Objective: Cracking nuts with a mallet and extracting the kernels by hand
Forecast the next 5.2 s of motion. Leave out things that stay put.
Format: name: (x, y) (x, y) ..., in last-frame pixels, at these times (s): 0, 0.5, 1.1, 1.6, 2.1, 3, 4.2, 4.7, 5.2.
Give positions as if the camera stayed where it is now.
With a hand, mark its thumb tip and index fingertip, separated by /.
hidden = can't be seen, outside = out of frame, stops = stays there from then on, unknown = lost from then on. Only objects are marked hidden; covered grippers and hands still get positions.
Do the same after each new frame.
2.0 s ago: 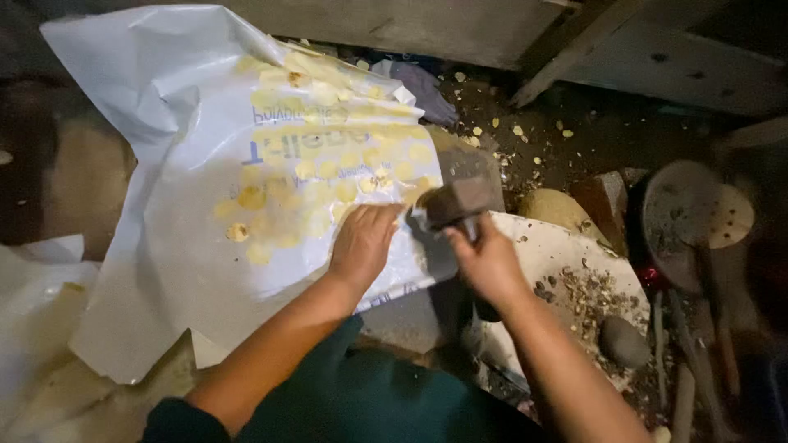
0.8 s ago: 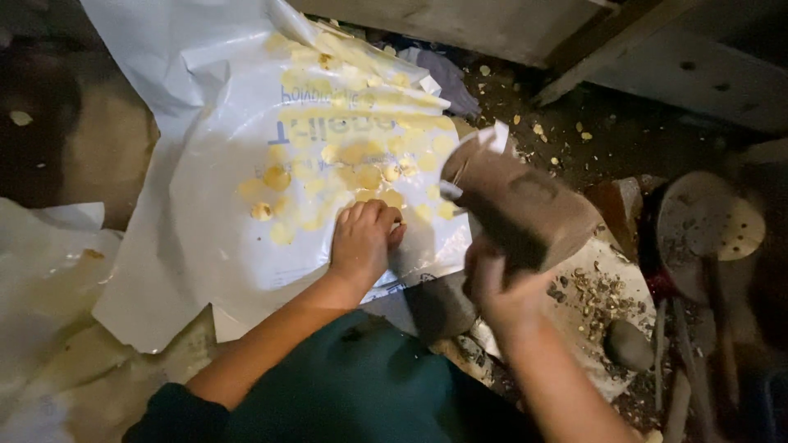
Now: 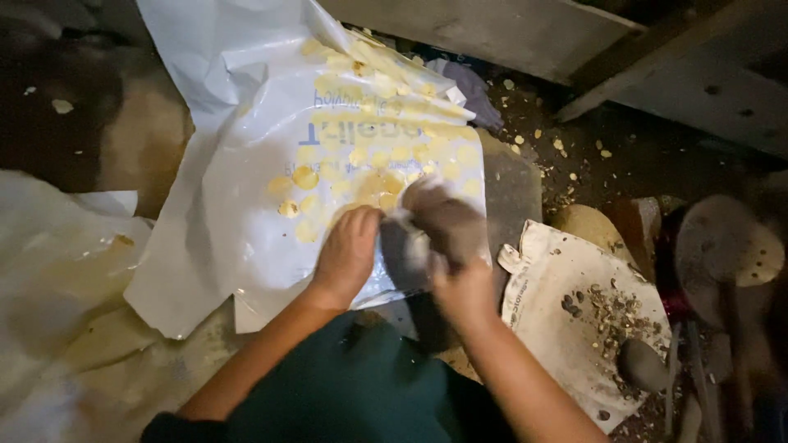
square-headed mallet: (446, 224) (441, 207) (436, 225) (396, 199) (418, 201) (386, 226) (342, 243) (349, 245) (324, 257)
white printed plastic sheet: (314, 166) (310, 167) (304, 166) stops
left hand: (378, 229)/(383, 215) (352, 240)/(352, 232) (359, 234)/(356, 234) (316, 240)/(319, 229) (341, 240)/(342, 205) (304, 233)/(286, 202) (274, 266)/(277, 248) (295, 252)/(294, 242) (278, 253)/(276, 245)
right hand: (438, 258)/(448, 255) (429, 241)/(452, 240) (425, 266)/(430, 249) (389, 230)/(415, 223) (412, 243)/(428, 221) (381, 263)/(404, 255) (348, 274)/(372, 257) (355, 276)/(377, 256) (321, 293)/(342, 285)

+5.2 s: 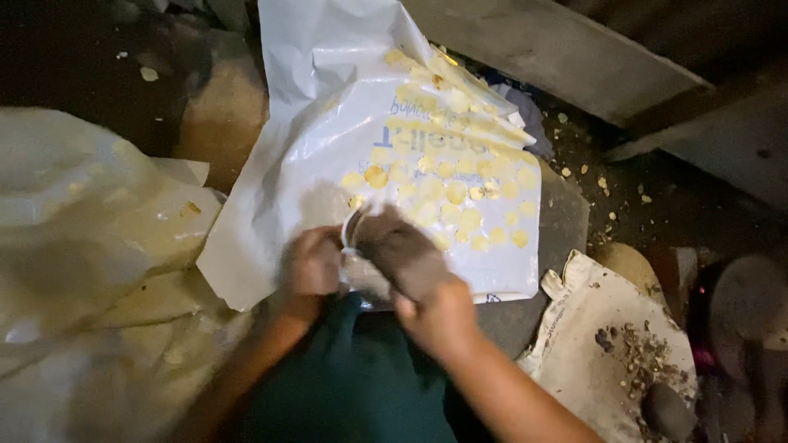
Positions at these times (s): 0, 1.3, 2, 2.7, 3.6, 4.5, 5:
square-headed mallet: (399, 255) (464, 256) (494, 254) stops
white printed plastic sheet: (373, 166) (383, 163) (478, 171) (571, 224) stops
round grey stone: (666, 411) (666, 411) (666, 411) (666, 411) (666, 411) (661, 408) (658, 385)
long-handled perforated skimmer: (777, 319) (777, 319) (777, 319) (785, 353) outside (787, 327) (787, 327)
left hand: (342, 245)/(340, 237) (421, 205)/(415, 164) (457, 200)/(488, 141) outside (619, 419)/(611, 402) (635, 366)/(644, 359) (626, 356)/(625, 351)
right hand: (391, 288)/(410, 285) (462, 286)/(480, 270) (736, 381)/(736, 373) outside outside (649, 432)/(678, 395) (663, 393)/(666, 385)

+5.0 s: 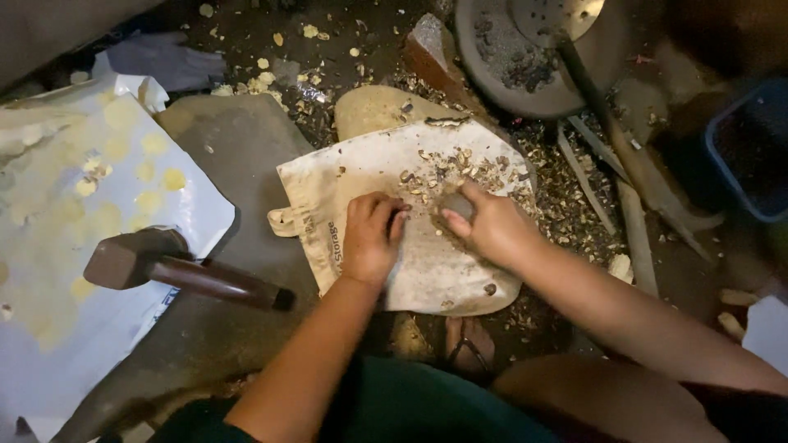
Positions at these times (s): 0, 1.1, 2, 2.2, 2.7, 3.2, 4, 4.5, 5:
round grey stone: (456, 209) (437, 199) (431, 194) (438, 197) (425, 192) (407, 202) (398, 198) (417, 176) (424, 173)
left hand: (404, 213)/(402, 208) (404, 211)/(401, 206) (401, 208)/(394, 203) (408, 218)/(398, 200) (384, 213)/(386, 203) (375, 214)/(382, 197) (373, 205)/(371, 184) (399, 211)/(393, 193) (412, 217)/(405, 207)
right hand: (441, 227)/(456, 206) (439, 221)/(435, 188) (430, 218)/(429, 183) (438, 220)/(430, 182) (427, 217)/(423, 183) (409, 223)/(399, 188) (401, 217)/(390, 185) (421, 189)/(408, 162) (588, 309)/(589, 306)

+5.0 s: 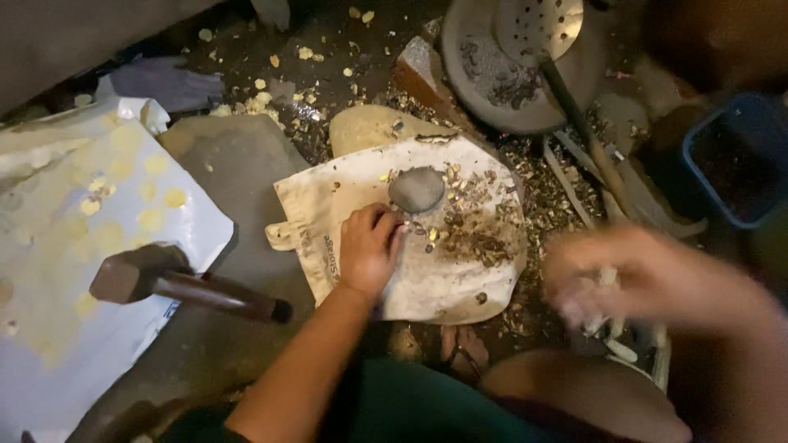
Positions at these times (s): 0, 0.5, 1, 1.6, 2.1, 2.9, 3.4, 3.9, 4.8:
round grey stone: (416, 190) (416, 190) (416, 190) (416, 190) (416, 190) (416, 190) (416, 190) (416, 190) (444, 209)
handful of yellow nut kernels: hidden hidden hidden (436, 234) (415, 229) (382, 221) (402, 230) (422, 239) (393, 227)
left hand: (404, 229)/(398, 220) (380, 232)/(388, 212) (405, 272)/(399, 273) (393, 239)/(402, 236) (397, 223)/(397, 215) (397, 220)/(398, 217) (383, 182)/(385, 176) (425, 219)/(433, 234) (390, 210)/(401, 207)
right hand: (565, 314)/(567, 312) (613, 442)/(626, 384) outside (449, 246)/(450, 239) (457, 221)/(453, 216) (454, 241)/(446, 229) (467, 242)/(467, 233) (467, 230)/(469, 222) (446, 241)/(431, 200)

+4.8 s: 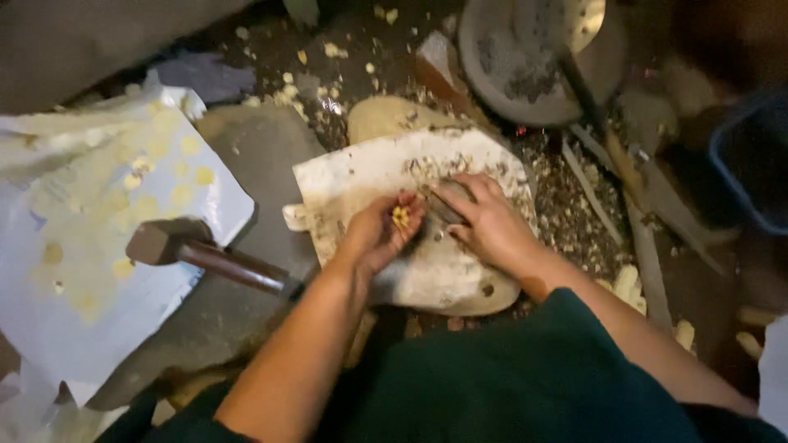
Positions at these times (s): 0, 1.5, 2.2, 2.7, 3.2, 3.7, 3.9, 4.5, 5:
square-headed mallet: (193, 250) (232, 120) (184, 150) (226, 190) (250, 222) (227, 206) (230, 239) (217, 202) (155, 243)
white printed plastic sheet: (98, 228) (98, 228) (107, 255) (117, 256) (118, 253) (114, 261) (113, 256) (105, 255) (111, 252)
left hand: (397, 200)/(409, 198) (226, 212)/(232, 214) (234, 256)/(233, 253) (206, 246)/(202, 243) (183, 284)/(181, 275) (191, 270)/(169, 265) (165, 296)/(161, 289) (162, 275)/(137, 261) (129, 321)/(116, 313)
right hand: (450, 232)/(436, 190) (217, 166)/(249, 159) (173, 201)/(206, 186) (218, 224)/(248, 211) (250, 252)/(271, 236) (217, 256)/(228, 227) (232, 269)/(251, 242) (202, 267)/(228, 253) (146, 281)/(174, 257)

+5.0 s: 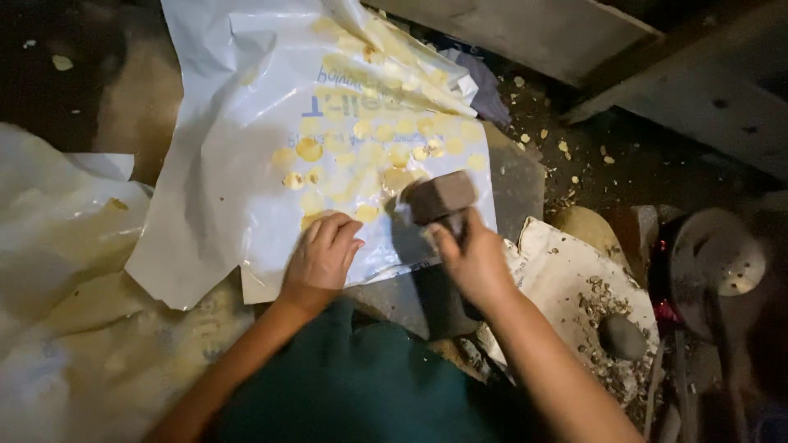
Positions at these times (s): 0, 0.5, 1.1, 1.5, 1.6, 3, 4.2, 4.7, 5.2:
square-headed mallet: (440, 203) (414, 222) (396, 239) (415, 205) (402, 227) (450, 198) (509, 204) stops
white printed plastic sheet: (310, 145) (304, 150) (302, 148) (303, 152) (304, 148) (310, 131) (438, 151) stops
round grey stone: (622, 337) (622, 337) (622, 337) (622, 337) (622, 337) (622, 337) (632, 321) (632, 329) (644, 341)
left hand: (362, 240)/(359, 226) (350, 246)/(361, 235) (328, 212)/(322, 185) (320, 207)/(323, 183) (317, 207)/(324, 184) (378, 182)/(364, 134) unknown
right hand: (427, 231)/(449, 227) (408, 249)/(430, 242) (394, 270)/(415, 265) (402, 244)/(432, 237) (403, 269)/(424, 264) (437, 226)/(456, 223) (625, 322)/(628, 324) (626, 339)/(629, 329) (641, 375)/(636, 366)

